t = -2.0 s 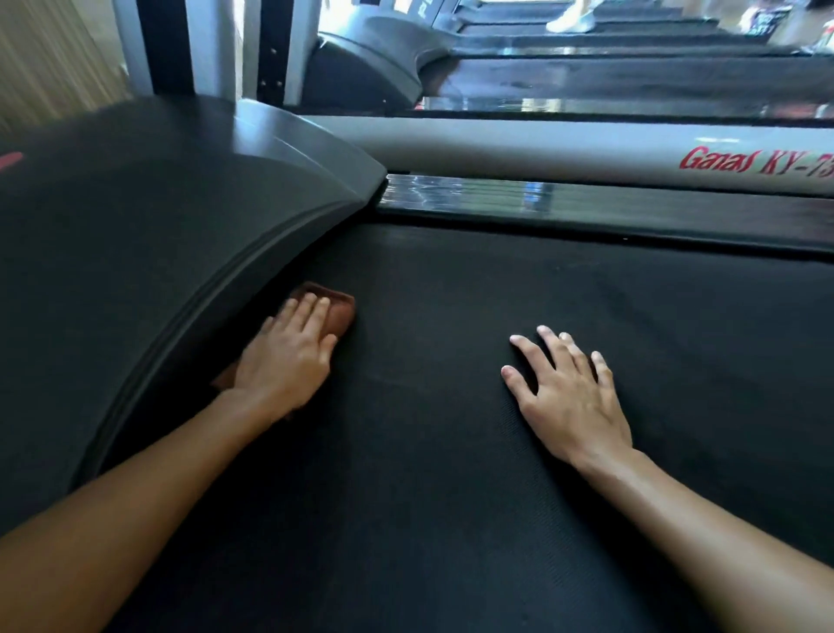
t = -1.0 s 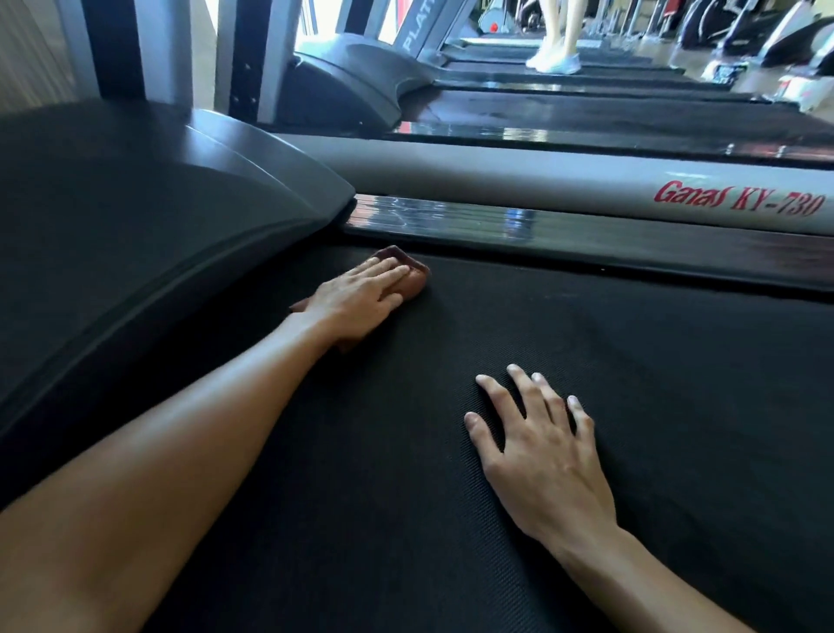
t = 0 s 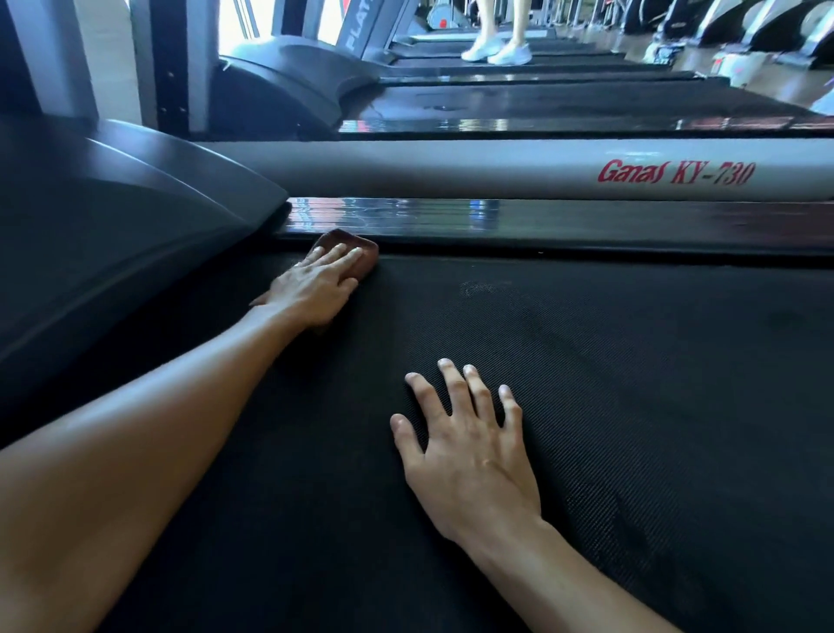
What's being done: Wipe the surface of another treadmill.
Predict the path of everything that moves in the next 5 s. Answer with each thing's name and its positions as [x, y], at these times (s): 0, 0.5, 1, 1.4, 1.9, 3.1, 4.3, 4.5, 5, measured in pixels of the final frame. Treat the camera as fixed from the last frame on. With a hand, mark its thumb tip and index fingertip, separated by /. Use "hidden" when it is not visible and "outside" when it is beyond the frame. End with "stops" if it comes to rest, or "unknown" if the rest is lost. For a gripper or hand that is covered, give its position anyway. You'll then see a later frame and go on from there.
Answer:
brown cleaning cloth: [331, 264] [342, 311] [231, 384] [203, 485] [140, 580] outside [485, 503] [456, 565] [530, 343]
left hand: [353, 279]/[355, 245] [344, 327]/[348, 286] [269, 399]/[269, 347] [244, 511]/[257, 432] [175, 613]/[200, 512] [113, 612]/[139, 525] [336, 412]/[332, 366] [357, 376]/[353, 335] [361, 350]/[360, 313]
right hand: [400, 422]/[417, 387] [400, 415]/[413, 369] [401, 448]/[413, 398] [395, 542]/[408, 455] [396, 545]/[409, 457] outside [436, 583]/[424, 489] [459, 591]/[427, 504] [508, 362]/[506, 316]

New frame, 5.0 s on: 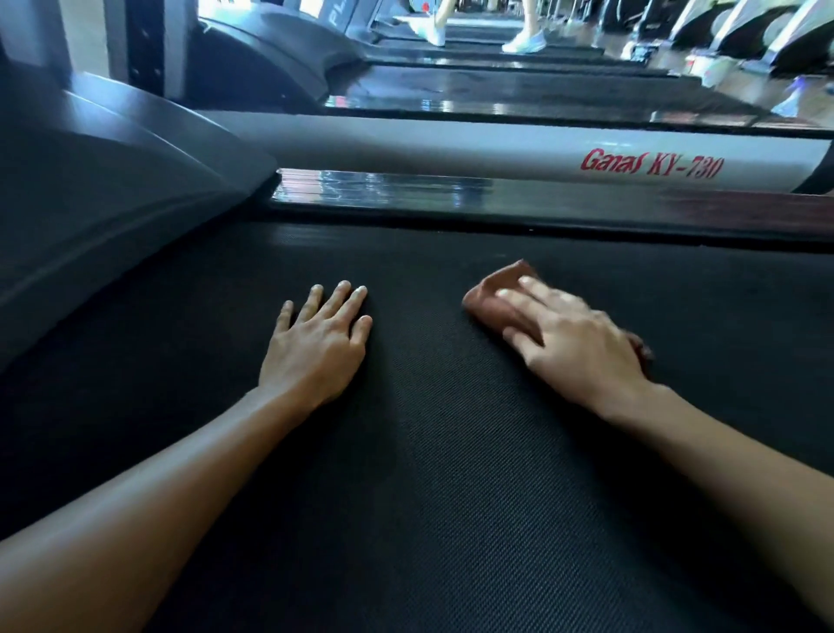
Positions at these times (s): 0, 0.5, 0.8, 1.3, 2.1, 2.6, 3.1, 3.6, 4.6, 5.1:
brown cleaning cloth: [528, 308] [502, 249] [438, 237] [536, 238] [553, 338] [723, 391] [707, 472] outside outside outside
left hand: [363, 315]/[360, 279] [364, 314]/[361, 278] [363, 313]/[360, 277] [365, 315]/[361, 277] [445, 364]/[432, 318] [530, 539]/[483, 429] [498, 506]/[482, 429] [497, 510]/[477, 436] [642, 549]/[586, 460] [572, 446]/[532, 387]
right hand: [507, 325]/[505, 283] [486, 266]/[488, 241] [427, 250]/[429, 225] [531, 248]/[538, 232] [562, 349]/[545, 308] [692, 412]/[683, 362] [652, 527]/[630, 449] outside outside [795, 537]/[747, 457]

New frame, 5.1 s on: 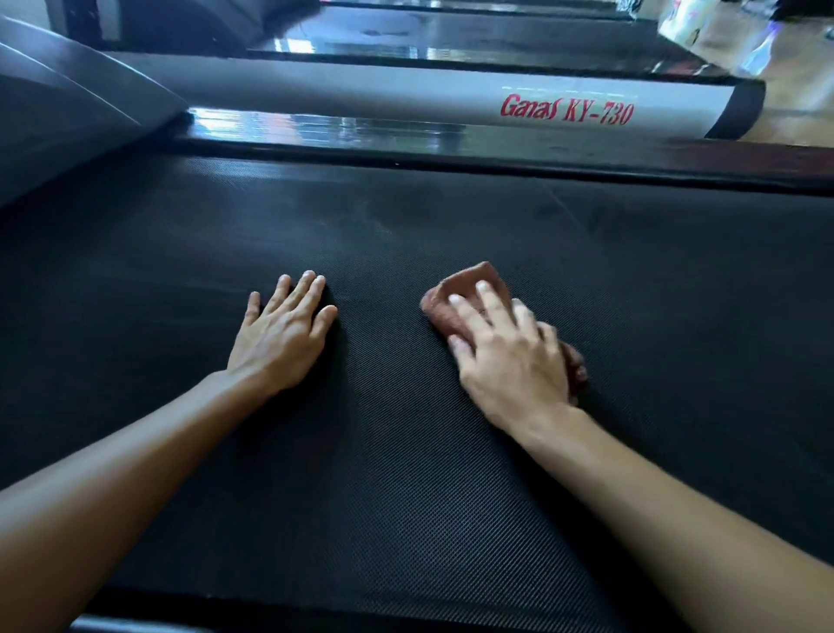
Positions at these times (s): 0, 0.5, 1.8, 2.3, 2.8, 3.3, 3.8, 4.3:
brown cleaning cloth: [485, 313] [411, 263] [390, 180] [413, 184] [519, 187] [487, 220] [470, 306] [485, 379]
left hand: [330, 305]/[319, 270] [322, 283]/[308, 250] [328, 277]/[310, 241] [329, 276]/[311, 244] [327, 280]/[308, 244] [328, 283]/[310, 248] [384, 329]/[361, 280] [382, 325]/[368, 284]
right hand: [436, 348]/[432, 307] [399, 279]/[391, 245] [384, 194]/[382, 171] [411, 192]/[407, 168] [492, 190]/[503, 175] [469, 234]/[468, 209] [464, 345]/[448, 305] [487, 426]/[463, 380]

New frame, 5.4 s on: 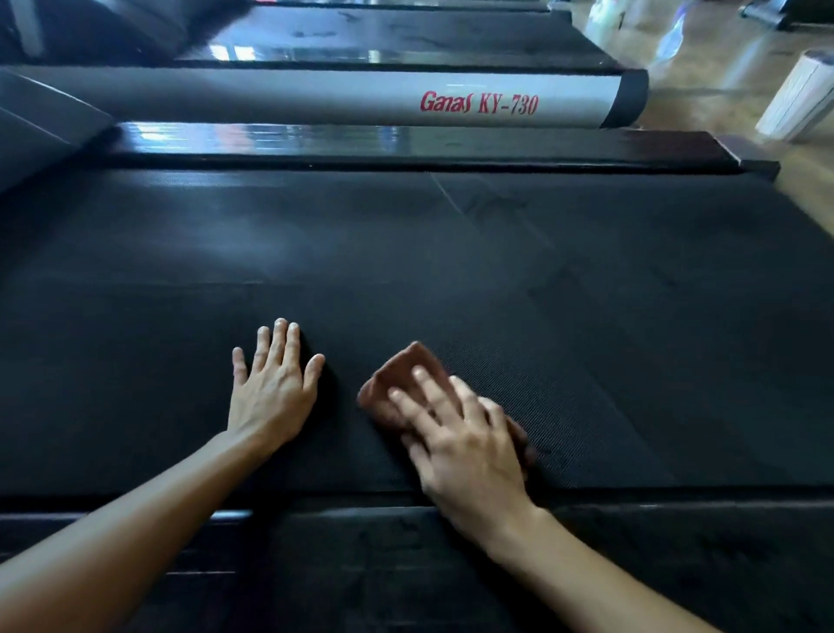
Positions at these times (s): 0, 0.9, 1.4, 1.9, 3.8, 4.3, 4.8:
brown cleaning cloth: [425, 397] [460, 378] [463, 315] [423, 303] [402, 184] [445, 188] [489, 193]
left hand: [318, 355]/[291, 320] [373, 339]/[356, 299] [353, 305]/[343, 274] [354, 270]/[347, 245] [360, 263]/[352, 235] stops
right hand: [410, 449]/[396, 404] [457, 412]/[438, 374] [435, 342]/[432, 307] [413, 325]/[403, 292] [398, 196]/[395, 175] unknown

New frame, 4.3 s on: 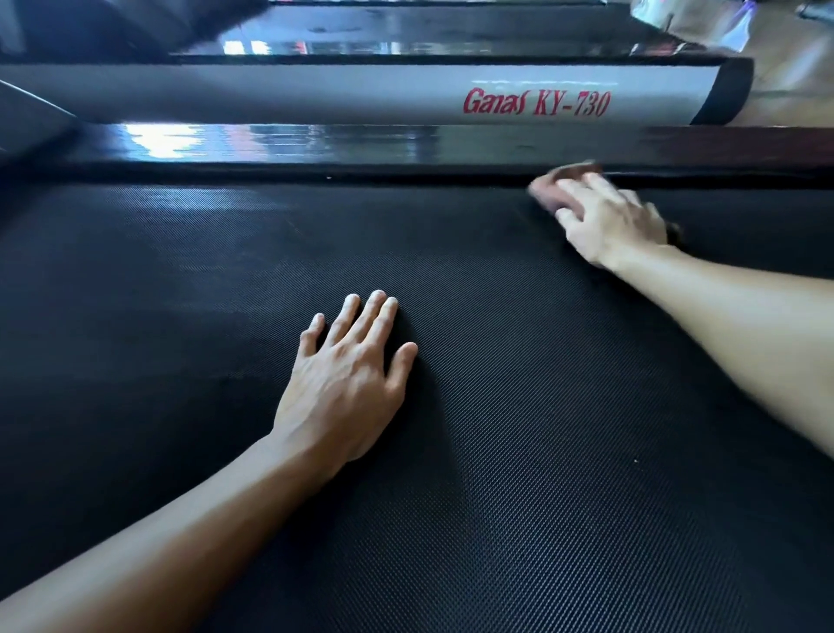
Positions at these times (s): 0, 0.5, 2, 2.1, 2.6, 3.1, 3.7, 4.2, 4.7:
brown cleaning cloth: [532, 210] [605, 217] [797, 573] outside outside outside outside [808, 335] [724, 231]
left hand: [410, 345]/[391, 287] [409, 341]/[393, 289] [598, 502]/[571, 420] [596, 511]/[570, 428] [601, 518]/[570, 437] [762, 462]/[703, 380] [694, 343]/[654, 297] [643, 321]/[595, 280] [644, 323]/[596, 282]

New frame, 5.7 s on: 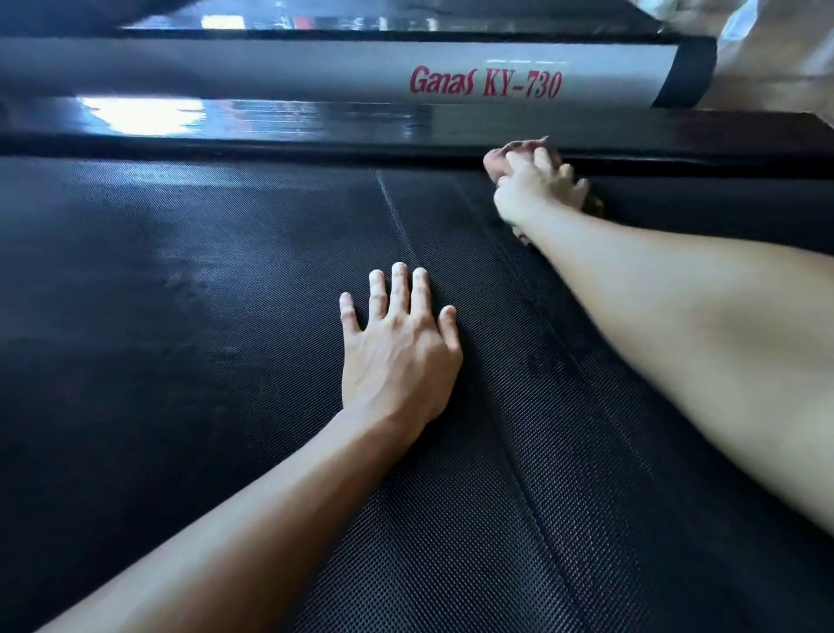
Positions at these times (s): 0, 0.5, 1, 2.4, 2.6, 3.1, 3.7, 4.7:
brown cleaning cloth: [538, 221] [516, 224] [723, 446] outside outside outside outside [760, 279]

